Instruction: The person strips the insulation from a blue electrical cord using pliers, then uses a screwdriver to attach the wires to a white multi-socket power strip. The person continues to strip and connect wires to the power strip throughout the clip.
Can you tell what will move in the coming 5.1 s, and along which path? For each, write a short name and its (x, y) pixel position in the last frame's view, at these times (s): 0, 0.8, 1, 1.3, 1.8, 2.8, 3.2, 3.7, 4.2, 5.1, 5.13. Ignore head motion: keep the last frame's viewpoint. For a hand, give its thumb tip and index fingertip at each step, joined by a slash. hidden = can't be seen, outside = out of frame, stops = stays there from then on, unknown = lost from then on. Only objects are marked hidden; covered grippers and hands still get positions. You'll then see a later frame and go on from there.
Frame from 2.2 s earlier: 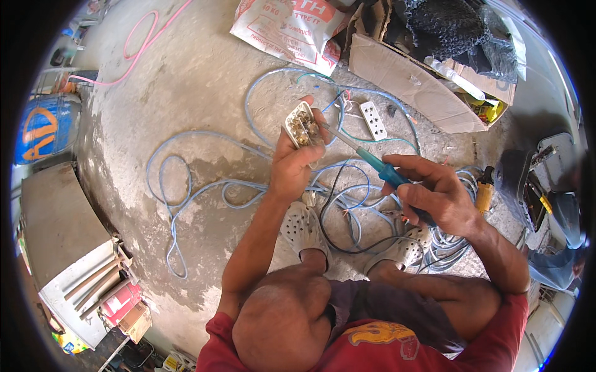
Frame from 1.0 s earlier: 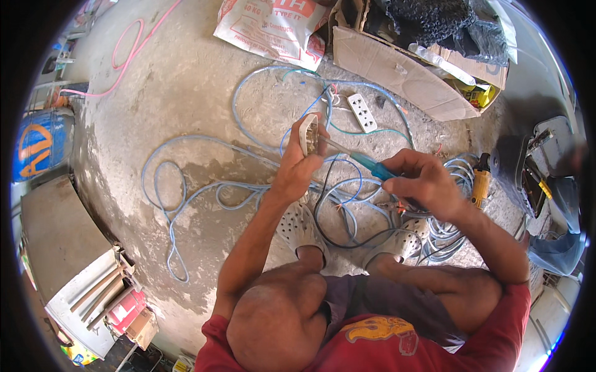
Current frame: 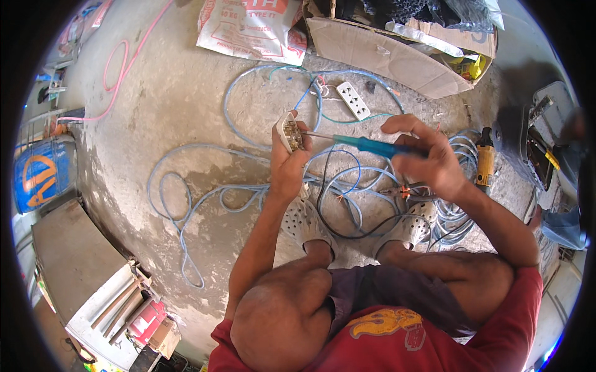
white open socket block with brass terminals: (291, 133) (295, 136) (294, 138) (291, 139) (289, 134) (301, 136) (301, 137) (344, 150) (348, 153) (326, 141) (319, 138)
blue-handled screwdriver: (369, 145) (378, 135) (372, 124) (366, 121) (367, 141) (370, 148) (372, 146) (370, 128) (370, 132) (365, 133) (365, 129)
left hand: (306, 156)/(294, 114) (308, 158)/(298, 115) (308, 158)/(297, 117) (307, 156)/(294, 117) (305, 151)/(291, 115) (310, 149)/(303, 118) (313, 156)/(306, 117) (342, 167)/(341, 127) (354, 171)/(344, 129) (336, 162)/(331, 122) (332, 158)/(328, 120)
right hand: (401, 148)/(389, 139) (407, 135)/(404, 107) (410, 128)/(408, 95) (400, 119)/(401, 108) (395, 139)/(390, 132) (388, 167)/(392, 151) (382, 162)/(385, 151) (351, 139)/(350, 152) (350, 141)/(353, 154) (356, 152)/(360, 142) (359, 152)/(362, 138)

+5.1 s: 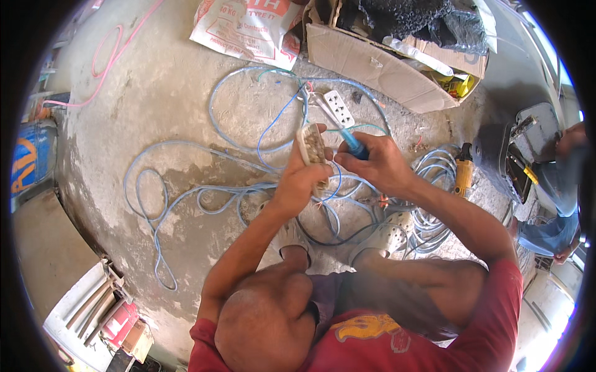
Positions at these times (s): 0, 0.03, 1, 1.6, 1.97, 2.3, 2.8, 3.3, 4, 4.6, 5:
white open socket block with brass terminals: (312, 146) (305, 143) (280, 82) (255, 81) (234, 77) hidden hidden hidden (342, 80) (345, 80) (354, 92)
blue-handled screwdriver: (351, 141) (352, 137) (357, 145) (337, 144) (326, 130) (425, 181) (464, 157) (475, 125) (472, 138) (452, 143) (431, 148)
left hand: (321, 168)/(318, 128) (317, 164)/(315, 126) (293, 93)/(283, 65) (276, 92)/(267, 67) (257, 91)/(245, 75) (354, 97)/(342, 66) (410, 83)/(399, 53) (348, 74)/(349, 60) (377, 104)/(355, 52) (376, 100)/(356, 48) (363, 107)/(352, 68)
right hand: (342, 159)/(346, 150) (345, 159)/(347, 146) (366, 168)/(353, 142) (351, 166)/(337, 141) (340, 157)/(330, 141) (427, 197)/(416, 172) (476, 151)/(466, 148) (490, 146)/(486, 129) (520, 169)/(516, 156) (498, 158)/(477, 151) (464, 161)/(448, 154)

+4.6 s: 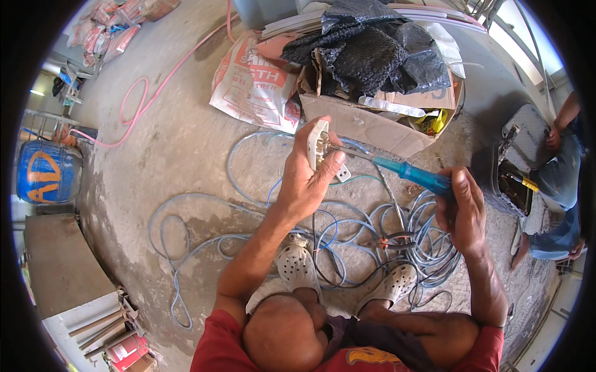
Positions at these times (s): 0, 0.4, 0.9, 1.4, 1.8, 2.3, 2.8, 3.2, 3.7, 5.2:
white open socket block with brass terminals: (319, 144) (331, 151) (342, 163) (321, 177) (314, 179) (321, 189) (328, 200) (334, 212) (339, 221) (350, 216)
blue-handled screwdriver: (414, 175) (402, 184) (398, 203) (383, 212) (376, 213) (379, 224) (383, 229) (379, 243) (375, 248) (379, 216)
left hand: (342, 155)/(325, 118) (338, 162)/(328, 132) (344, 177)/(341, 151) (330, 189)/(334, 154) (326, 193)/(325, 158) (329, 202)/(331, 167) (333, 211)/(341, 180) (337, 220)/(345, 193) (341, 230)/(351, 204) (355, 237)/(362, 205)
right hand: (455, 175)/(442, 176) (429, 187)/(421, 186) (407, 211)/(403, 208) (399, 232)/(393, 218) (391, 229)/(387, 221) (382, 236)/(383, 216) (383, 236)/(382, 224) (375, 255)/(372, 241) (372, 257)/(377, 253) (364, 225)/(365, 225)

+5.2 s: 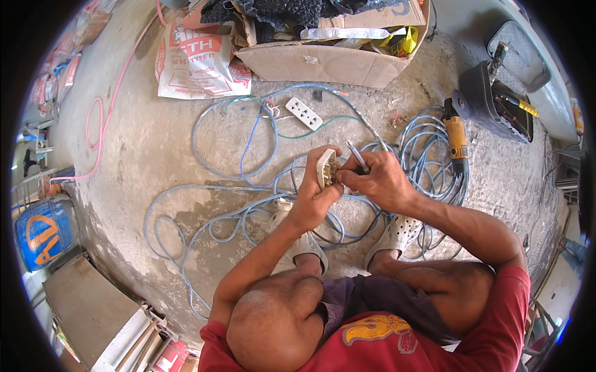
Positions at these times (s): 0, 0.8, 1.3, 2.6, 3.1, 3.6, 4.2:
white open socket block with brass terminals: (327, 169) (335, 188) (338, 192) (319, 152) (294, 152) (302, 148) (291, 148)
blue-handled screwdriver: (361, 163) (357, 195) (362, 192) (375, 150) (411, 165) (409, 177) (345, 186)
left hand: (338, 192)/(338, 154) (332, 161)/(353, 177) (339, 160)/(360, 177) (308, 148)/(327, 123) (302, 157)/(292, 142) (303, 158)/(304, 142) (316, 186)/(314, 175)
right hand: (345, 177)/(347, 176) (362, 196)/(360, 187) (365, 190)/(362, 186) (347, 167)/(346, 157) (394, 159)/(395, 155) (390, 165)/(391, 166) (319, 175)/(317, 172)

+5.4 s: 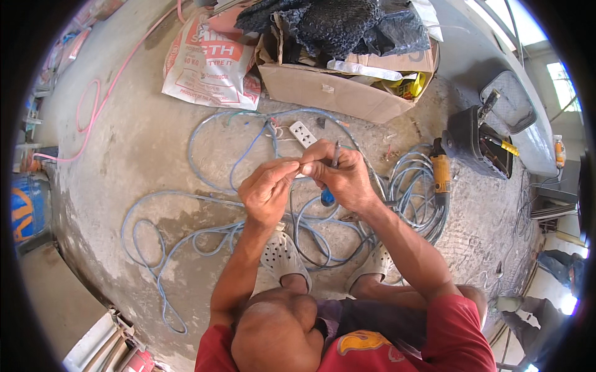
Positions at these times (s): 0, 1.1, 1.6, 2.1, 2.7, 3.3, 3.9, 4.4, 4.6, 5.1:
blue-handled screwdriver: (331, 184) hidden (423, 230) stops
pliers with orange and black handles: hidden (367, 216) (377, 159) (354, 89) (357, 115) (353, 122) (361, 110) (366, 109) (366, 109) (387, 141)
thin dark blue wire: (244, 153) (310, 99) (342, 111) (238, 160) (228, 140) (224, 146) (239, 127) (240, 121) (243, 78) (244, 89)
left hand: (296, 168)/(296, 160) (306, 136)/(299, 127) (322, 126)/(316, 115) (348, 121)/(344, 101) (344, 142)/(347, 127) (341, 153)/(353, 147) (337, 130)/(349, 123) (344, 111)/(348, 122) (312, 92)/(320, 107) (323, 156)/(320, 147)
right hand: (304, 168)/(305, 168) (381, 222)/(370, 206) (370, 189)/(366, 175) (343, 127)/(351, 107) (356, 152)/(337, 134) (361, 161)/(331, 133) (356, 136)/(337, 121) (353, 126)/(340, 116) (350, 143)/(341, 121) (420, 159)/(397, 134)

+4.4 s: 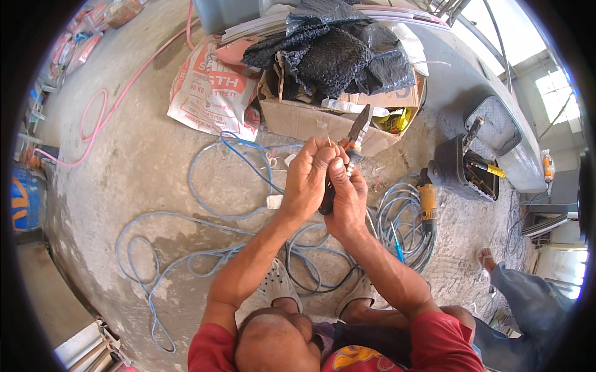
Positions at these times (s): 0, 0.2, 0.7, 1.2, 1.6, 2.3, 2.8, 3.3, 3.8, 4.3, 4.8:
pliers with orange and black handles: (351, 144) (350, 145) (371, 172) (365, 179) (361, 184) (359, 228) (363, 201) (353, 199) (352, 197) (355, 242) (359, 213)
thin dark blue wire: (237, 153) (240, 114) (247, 125) (252, 127) (248, 128) (256, 130) (258, 144) (258, 146) (255, 145) (262, 152) (252, 152)
left hand: (330, 147)/(335, 156) (303, 130)/(310, 143) (312, 187)/(309, 179) (311, 190)/(315, 184) (305, 190)/(312, 185) (306, 197)/(309, 199) (306, 204)/(299, 215) (312, 203)/(300, 212) (311, 202)/(300, 203) (304, 223)/(306, 220) (296, 208)/(291, 211)
right hand: (338, 160)/(328, 151) (336, 175)/(328, 156) (400, 187)/(378, 166) (396, 190)/(373, 170) (392, 196)/(376, 180) (383, 256)/(363, 250) (389, 208)/(371, 193) (381, 203)/(368, 192) (381, 203)/(373, 195) (385, 270)/(372, 269) (378, 230)/(364, 212)

